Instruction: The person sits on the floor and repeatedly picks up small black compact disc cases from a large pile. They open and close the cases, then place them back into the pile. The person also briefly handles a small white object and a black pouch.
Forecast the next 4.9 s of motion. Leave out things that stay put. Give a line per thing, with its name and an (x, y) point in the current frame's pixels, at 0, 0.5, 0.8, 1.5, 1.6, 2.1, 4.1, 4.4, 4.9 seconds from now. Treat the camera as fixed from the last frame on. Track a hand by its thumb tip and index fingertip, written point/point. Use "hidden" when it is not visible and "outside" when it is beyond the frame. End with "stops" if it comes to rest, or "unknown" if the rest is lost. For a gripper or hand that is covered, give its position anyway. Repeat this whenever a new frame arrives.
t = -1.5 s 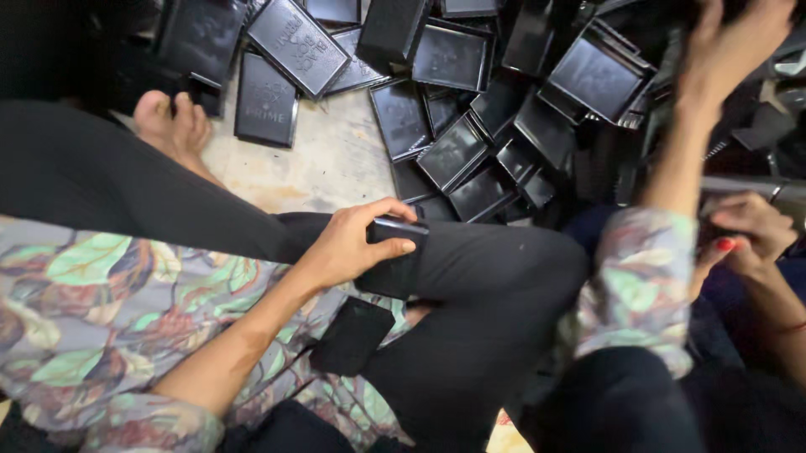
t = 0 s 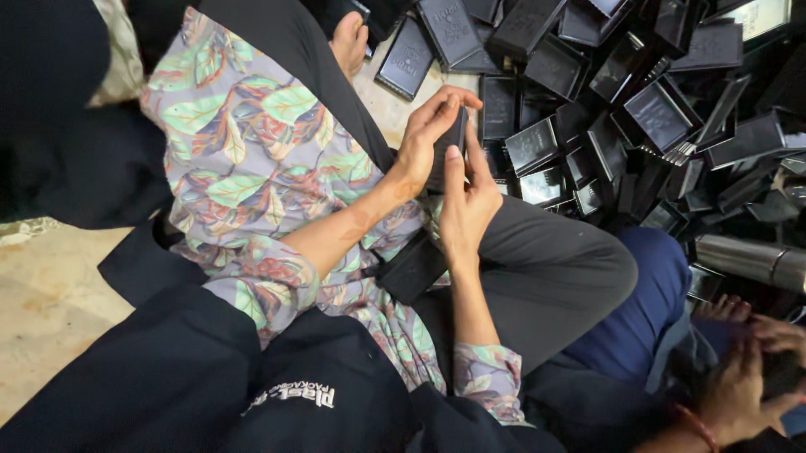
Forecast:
black plastic case half: (447, 148) (442, 153) (456, 145) (444, 119) (452, 117) (485, 152) (430, 260) stops
black plastic case half: (461, 141) (450, 147) (464, 139) (452, 117) (466, 118) hidden hidden hidden hidden
black plastic case half: hidden hidden hidden hidden hidden hidden hidden (540, 83) (475, 140)
left hand: (451, 98)/(470, 108) (449, 97)/(468, 112) (454, 102)/(472, 110) (438, 89)/(464, 99) (435, 79)/(462, 93) (469, 115)/(473, 114) (468, 102)/(488, 119) (458, 86)/(472, 84) (458, 79)/(480, 81)
right hand: (452, 152)/(473, 122) (435, 165)/(464, 118) (458, 154)/(475, 117) (447, 138)/(459, 99) (437, 153)/(460, 111) (498, 155)/(509, 140) (697, 18)/(729, 15) (566, 183)/(593, 171) (779, 347)/(744, 317)

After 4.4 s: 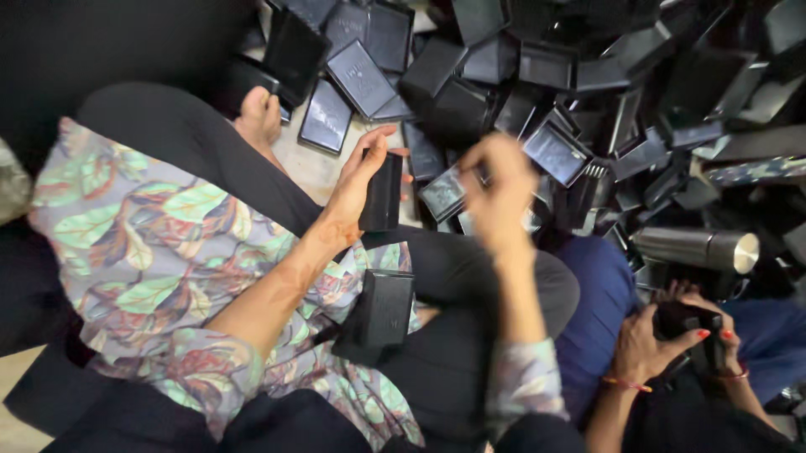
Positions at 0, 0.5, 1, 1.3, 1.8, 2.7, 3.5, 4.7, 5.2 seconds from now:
black plastic case half: (382, 191) (369, 211) (378, 184) (369, 179) (375, 186) (360, 167) (343, 284) (325, 287) (325, 287)
black plastic case half: (456, 123) (415, 172) (406, 172) (389, 167) (394, 169) hidden hidden hidden hidden
black plastic case half: hidden hidden hidden hidden hidden hidden hidden (492, 158) (428, 153)
black plastic case half: (361, 78) (361, 78) (361, 78) (361, 78) (361, 78) (361, 78) (361, 78) (355, 65) (401, 136)
left hand: (376, 140)/(392, 132) (373, 134)/(399, 130) (370, 128)/(403, 135) (353, 130)/(382, 144) (369, 126)/(395, 131) (330, 109)/(363, 126) (387, 241)/(377, 238) (371, 100)/(405, 60) (417, 134)/(424, 102)
right hand: (499, 213)/(522, 198) (725, 325)/(689, 303) (735, 337)/(708, 316) (708, 320)/(679, 317) (696, 330)/(684, 327) (614, 209)/(624, 202) (704, 306)/(692, 297) (531, 156)/(490, 130) (425, 159)/(436, 129)

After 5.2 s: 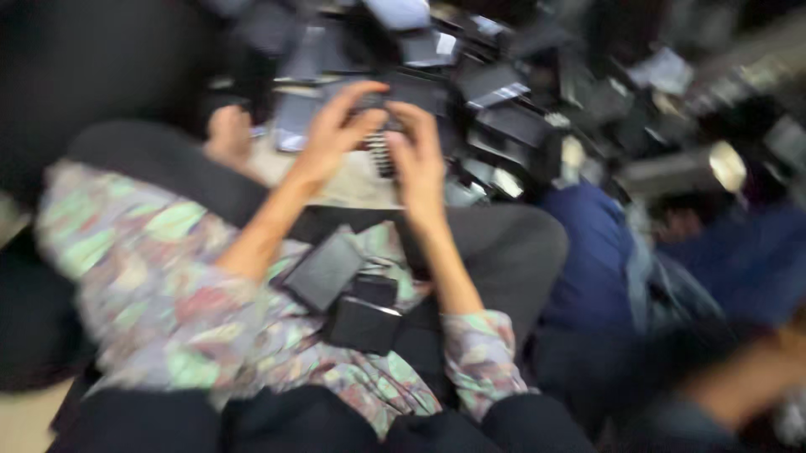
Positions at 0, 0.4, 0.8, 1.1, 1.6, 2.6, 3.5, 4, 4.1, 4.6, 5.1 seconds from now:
black plastic case: (363, 326) (363, 326) (363, 326) (363, 326) (363, 326) (342, 342) (395, 289) (372, 284) (376, 293) hidden hidden
black plastic case half: (374, 291) (374, 291) (374, 291) (374, 291) (374, 291) (328, 324) (388, 260) (389, 259) (395, 266) hidden hidden
black plastic case half: (393, 132) (349, 142) (328, 146) (355, 130) (403, 136) (326, 226) (320, 210) (369, 245) (372, 251) hidden hidden
left hand: (380, 117)/(381, 89) (327, 137)/(339, 124) (332, 127)/(343, 123) (327, 85)/(338, 86) (384, 113)/(369, 116) (341, 195)/(333, 184) (316, 179)/(316, 169) (353, 269)/(379, 203) (354, 278)/(384, 207) (436, 350)/(523, 226) unknown
right hand: (391, 137)/(395, 108) (353, 143)/(362, 131) (318, 154)/(351, 114) (357, 170)/(371, 128) (417, 133)/(418, 128) (362, 375)/(320, 306) (383, 293)/(394, 237) (383, 282)/(413, 215) (391, 287)/(421, 220) (462, 258)/(457, 229) (429, 257)/(421, 240)

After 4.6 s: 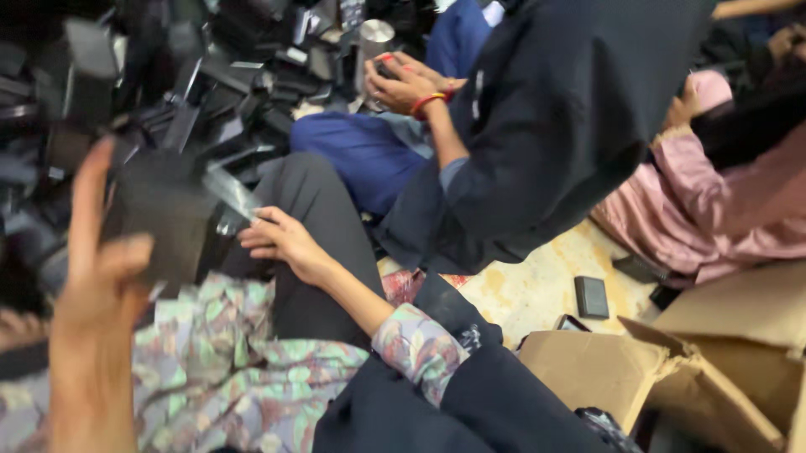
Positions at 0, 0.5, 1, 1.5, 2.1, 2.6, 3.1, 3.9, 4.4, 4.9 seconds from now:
black plastic case half: hidden hidden (106, 207) (73, 214) (74, 194) (67, 227) (41, 219) (246, 298) (225, 291) (225, 291)
black plastic case half: hidden hidden hidden hidden (91, 65) (135, 207) hidden hidden hidden hidden
black plastic case half: hidden hidden hidden hidden hidden hidden hidden hidden (14, 230) (59, 231)
left hand: (164, 257)/(126, 143) (399, 269)/(493, 142) (149, 197)/(154, 194) (116, 208)/(135, 205) (114, 203)/(139, 182) (100, 212)/(121, 197) (94, 209)/(108, 194) (280, 259)/(273, 255) (49, 213)/(49, 220) (61, 219)/(85, 208)
right hand: (251, 220)/(242, 211) (242, 245)/(233, 243) (169, 195)/(151, 180) (103, 192)/(117, 197) (97, 90)/(65, 44) (130, 217)/(124, 192) (133, 215)/(122, 190) (118, 133)/(87, 133) (87, 183)/(93, 185) (61, 76)/(65, 67)

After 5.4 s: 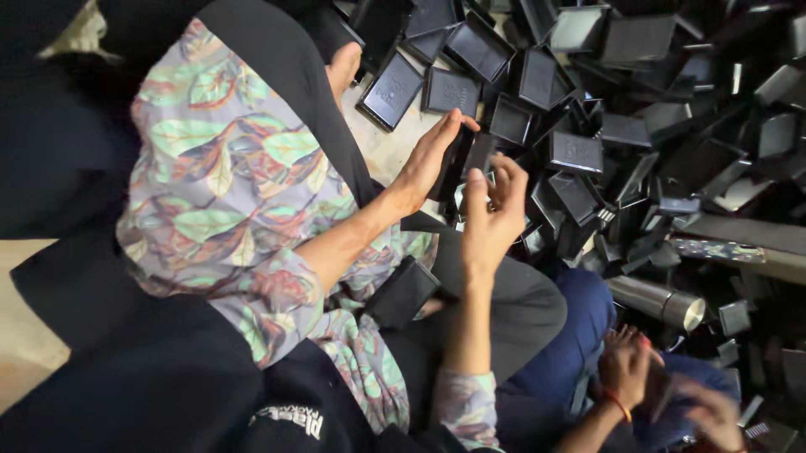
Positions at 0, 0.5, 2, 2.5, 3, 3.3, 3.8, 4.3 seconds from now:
black plastic case half: (451, 164) (433, 166) (391, 284) stops
black plastic case half: (479, 164) (446, 163) hidden hidden hidden hidden hidden hidden
black plastic case half: hidden hidden (505, 89) (437, 167) (427, 163) (421, 166) (432, 154) (487, 237)
black plastic case half: hidden hidden hidden hidden (537, 79) (441, 151) (443, 153) hidden
left hand: (453, 114)/(475, 133) (437, 106)/(458, 120) (460, 163)/(442, 119) (432, 119)/(463, 125) (416, 117)/(445, 121) (419, 117)/(439, 120) (421, 100)/(441, 109) (439, 221)/(434, 196)
right hand: (474, 172)/(492, 160) (422, 195)/(456, 157) (522, 60)/(529, 69) unknown

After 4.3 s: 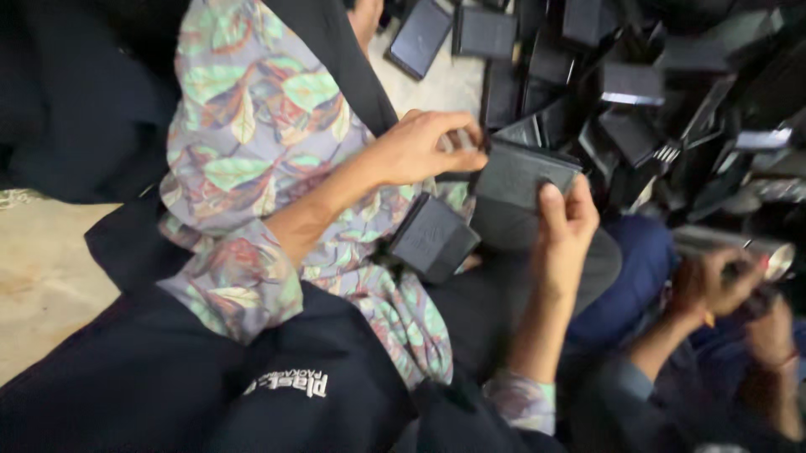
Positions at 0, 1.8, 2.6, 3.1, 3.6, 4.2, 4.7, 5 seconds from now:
black plastic case half: hidden hidden (618, 66) (500, 74) (499, 88) (471, 77) (421, 55) (438, 79)
black plastic case half: (419, 38) (419, 38) (419, 38) (419, 38) (419, 38) (419, 38) (447, 74) (463, 93)
right hand: (542, 188)/(543, 181) (489, 211)/(484, 200) (604, 94)/(628, 53) (571, 54)/(564, 40) outside (491, 96)/(506, 57) (423, 104)/(436, 61) (472, 96)/(470, 89)

